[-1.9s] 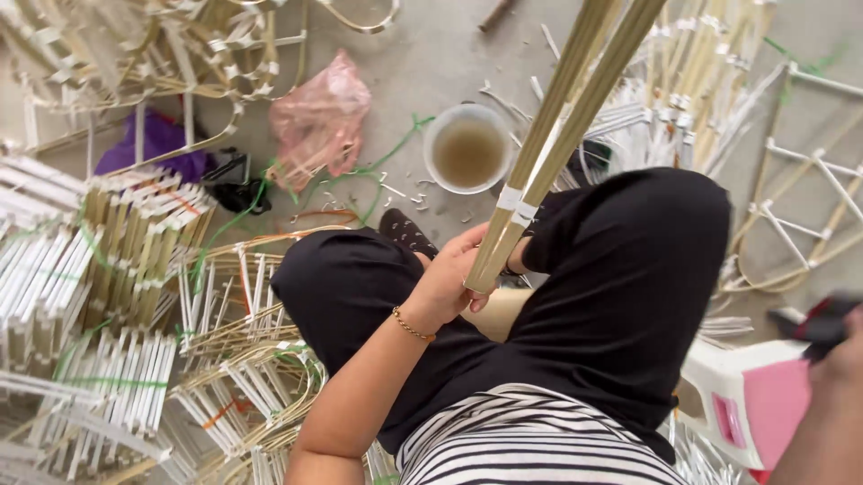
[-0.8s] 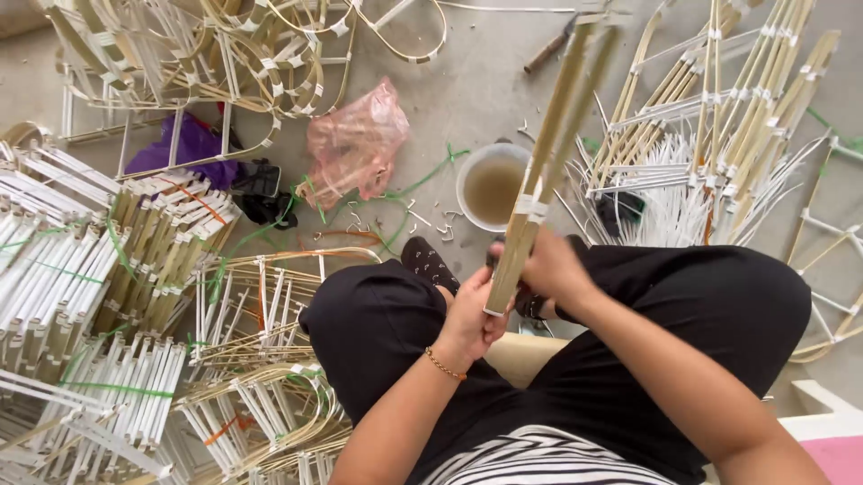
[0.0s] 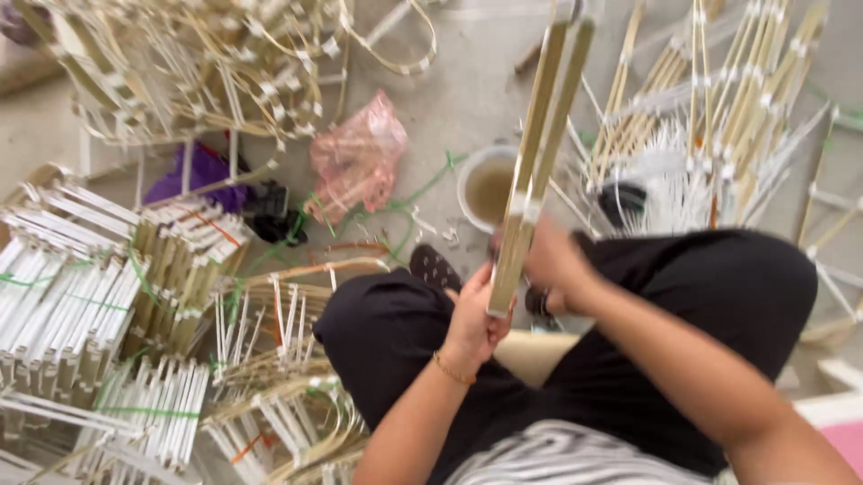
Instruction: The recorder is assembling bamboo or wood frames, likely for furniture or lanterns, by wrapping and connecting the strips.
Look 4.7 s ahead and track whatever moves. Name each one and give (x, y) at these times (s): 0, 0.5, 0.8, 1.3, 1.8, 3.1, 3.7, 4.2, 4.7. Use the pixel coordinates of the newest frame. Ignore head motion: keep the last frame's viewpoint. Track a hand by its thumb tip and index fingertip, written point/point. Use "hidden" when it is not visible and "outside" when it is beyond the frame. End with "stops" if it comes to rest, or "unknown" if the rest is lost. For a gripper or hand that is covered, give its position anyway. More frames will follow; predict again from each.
U-shaped bamboo frame with white crossbars: (539, 155) (533, 149) (571, 172) (528, 213) (485, 212) (492, 221) (461, 326) (458, 351) (461, 331)
dark gray and red cloth: (502, 245) (534, 210) (596, 249) (539, 295) (531, 254) (507, 289) (507, 263) (512, 285) (560, 253)
left hand: (504, 288)/(509, 273) (505, 301)/(509, 286) (498, 299)/(510, 275) (508, 302)/(515, 291) (486, 286)/(503, 292) (466, 296)/(486, 311) (475, 315)/(480, 318) (464, 297)/(484, 324) (431, 278)/(437, 271)
right hand: (500, 237)/(515, 197) (511, 214)/(526, 169) (598, 227)/(585, 246) (508, 257)/(510, 259) (531, 250)/(517, 245) (494, 299)/(487, 286) (498, 256)/(495, 265) (499, 246)/(501, 225) (555, 221)/(533, 217)

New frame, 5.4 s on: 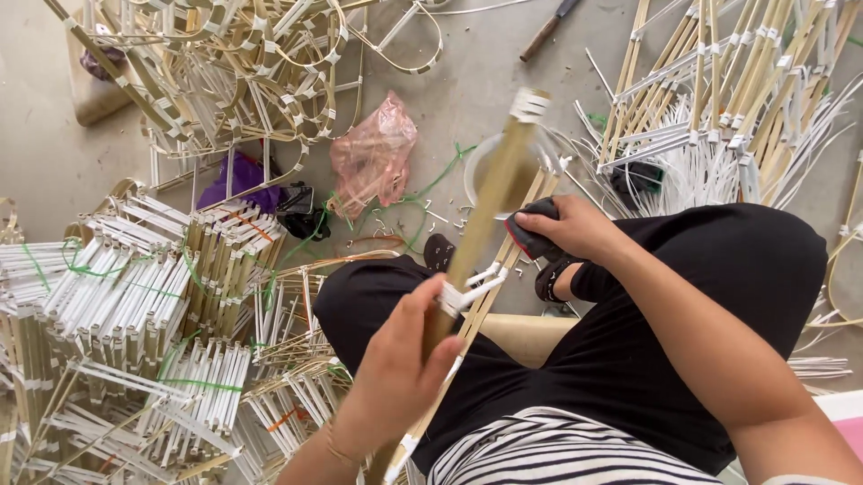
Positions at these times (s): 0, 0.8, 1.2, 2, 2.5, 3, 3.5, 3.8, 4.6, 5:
U-shaped bamboo frame with white crossbars: (472, 290) (482, 304) (486, 292) (474, 168) (542, 176) (606, 151) (530, 162) (563, 128) (537, 153) (546, 147)
dark gray and red cloth: (534, 229) (496, 250) (532, 193) (570, 198) (550, 210) (569, 182) (509, 262) (506, 257) (507, 223) (493, 265)
left hand: (441, 325)/(430, 273) (468, 272)/(503, 299) (497, 296)/(506, 293) (491, 276)/(503, 270) (510, 303)/(513, 277) (505, 301)/(519, 287) (507, 283)/(508, 275) (503, 284)/(510, 255) stops
right hand: (521, 220)/(532, 226) (496, 221)/(496, 217) (515, 191)/(521, 184) (556, 180)/(544, 180) (520, 204)/(520, 198) (562, 171)/(575, 182) (500, 250)/(498, 217) (502, 238)/(504, 209) (496, 236)/(509, 210) (491, 251)/(495, 219)

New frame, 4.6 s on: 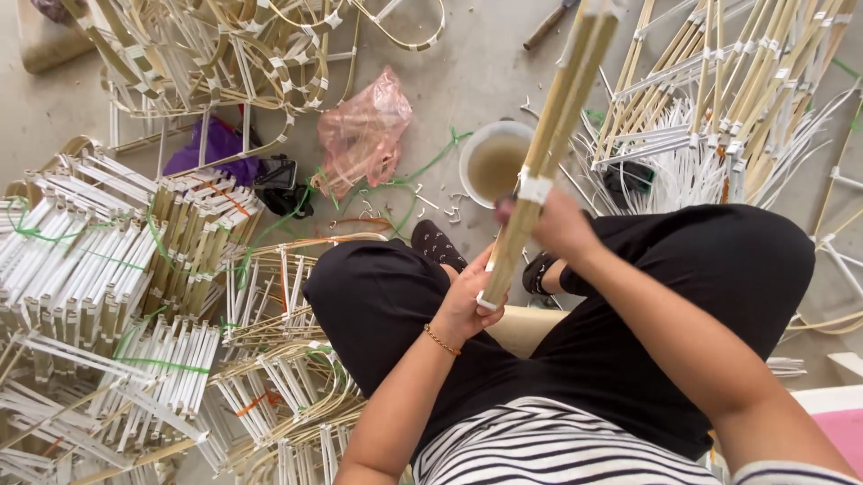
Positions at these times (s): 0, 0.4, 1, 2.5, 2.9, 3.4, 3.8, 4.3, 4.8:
U-shaped bamboo frame with white crossbars: (550, 141) (558, 136) (572, 120) (466, 111) (486, 111) (314, 242) (496, 342) (459, 343) (463, 349)
dark gray and red cloth: (510, 212) (494, 252) (505, 246) (506, 237) (502, 236) (522, 225) (520, 223) (518, 220) (526, 244)
left hand: (501, 271)/(510, 241) (500, 272)/(505, 242) (498, 273)/(504, 241) (500, 261)/(506, 244) (498, 254)/(491, 262) (490, 261)/(504, 236) (488, 250)/(494, 229) (475, 241)/(486, 255) (482, 249)/(493, 249)
right hand: (498, 223)/(511, 199) (493, 237)/(499, 205) (493, 239)/(496, 226) (496, 236)/(502, 219) (496, 233)/(506, 222) (506, 216)/(506, 202) (500, 238)/(501, 217) (494, 231)/(512, 227) (496, 234)/(502, 245)

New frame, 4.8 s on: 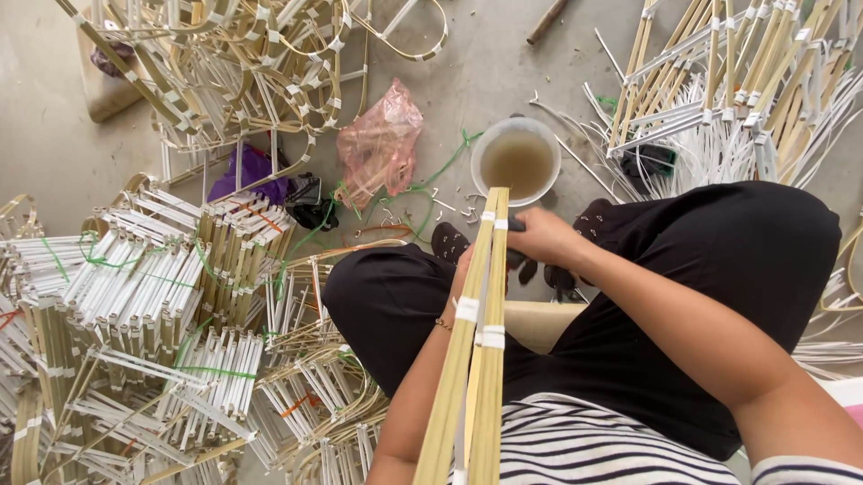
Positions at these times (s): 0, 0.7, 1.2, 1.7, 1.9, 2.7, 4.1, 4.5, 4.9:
U-shaped bamboo frame with white crossbars: (475, 350) (477, 353) (453, 324) (433, 77) (533, 47) (593, 120) (654, 118) hidden hidden
dark gray and red cloth: (519, 242) (519, 247) (685, 339) outside stops
left hand: (488, 249)/(499, 249) (481, 241)/(501, 249) (509, 256)/(521, 226) (481, 219)/(476, 214) (489, 214)/(478, 209) (500, 250)/(491, 219) (504, 263)/(515, 236) (181, 53)/(231, 39) (486, 264)/(484, 227)

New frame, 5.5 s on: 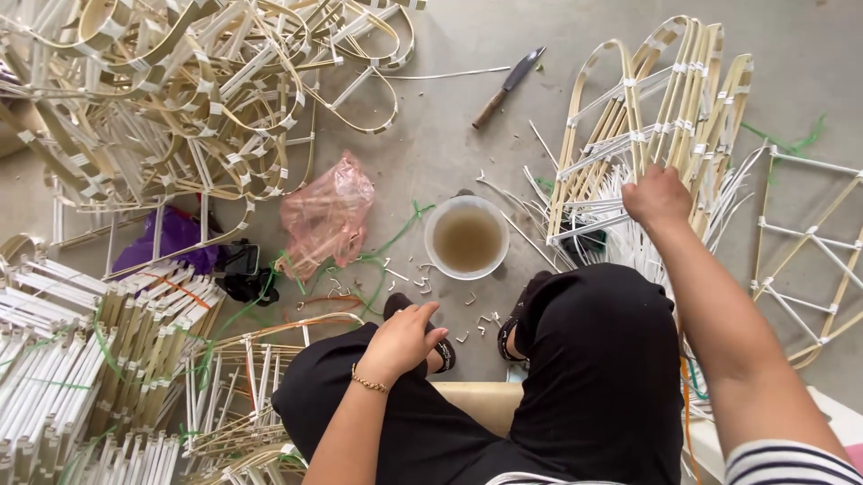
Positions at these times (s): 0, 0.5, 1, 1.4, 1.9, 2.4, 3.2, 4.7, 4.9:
U-shaped bamboo frame with white crossbars: (603, 141) (577, 253) (560, 238) (514, 305) (486, 337) (493, 359) (448, 387) (491, 343) (485, 376)
left hand: (444, 335)/(434, 305) (392, 262)/(402, 233) (424, 297)/(420, 256) (438, 356)/(428, 304) (412, 335)/(416, 309) (421, 366)/(417, 348) (476, 435)/(464, 438) (369, 306)/(404, 350) (350, 312)/(393, 284)
right hand: (628, 186)/(650, 174) (735, 265)/(692, 223) (745, 320)/(680, 246) (599, 341)/(571, 294) (578, 367)/(553, 319) (589, 370)/(584, 319) (508, 451)/(504, 421) (626, 237)/(605, 189) (598, 278)/(569, 245)

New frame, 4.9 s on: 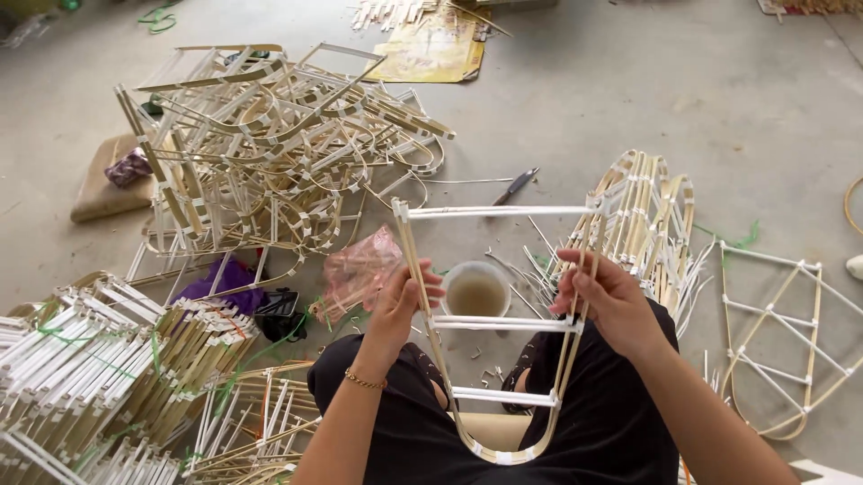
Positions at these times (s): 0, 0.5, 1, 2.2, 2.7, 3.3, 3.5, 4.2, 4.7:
dark gray and red cloth: outside outside outside outside outside (745, 370) (513, 325) (486, 303) (499, 290)
U-shaped bamboo frame with white crossbars: (502, 321) (497, 337) (487, 334) (592, 259) (536, 264) (478, 248) (458, 245) (480, 249) (476, 251)
left hand: (405, 276)/(434, 270) (406, 275)/(410, 258) (401, 273)/(409, 258) (485, 363)/(484, 342) (474, 347)/(486, 339) (465, 357)/(470, 345) (460, 350)/(461, 360) (452, 357)/(458, 338) (449, 361)/(456, 339)
right hand: (583, 272)/(562, 255) (570, 318)/(562, 291) (553, 385)/(534, 329) (677, 305)/(652, 270) (843, 451)/outside (759, 404)/(743, 397) (516, 329)/(505, 300) (494, 323)/(482, 300) (531, 311)/(518, 308)

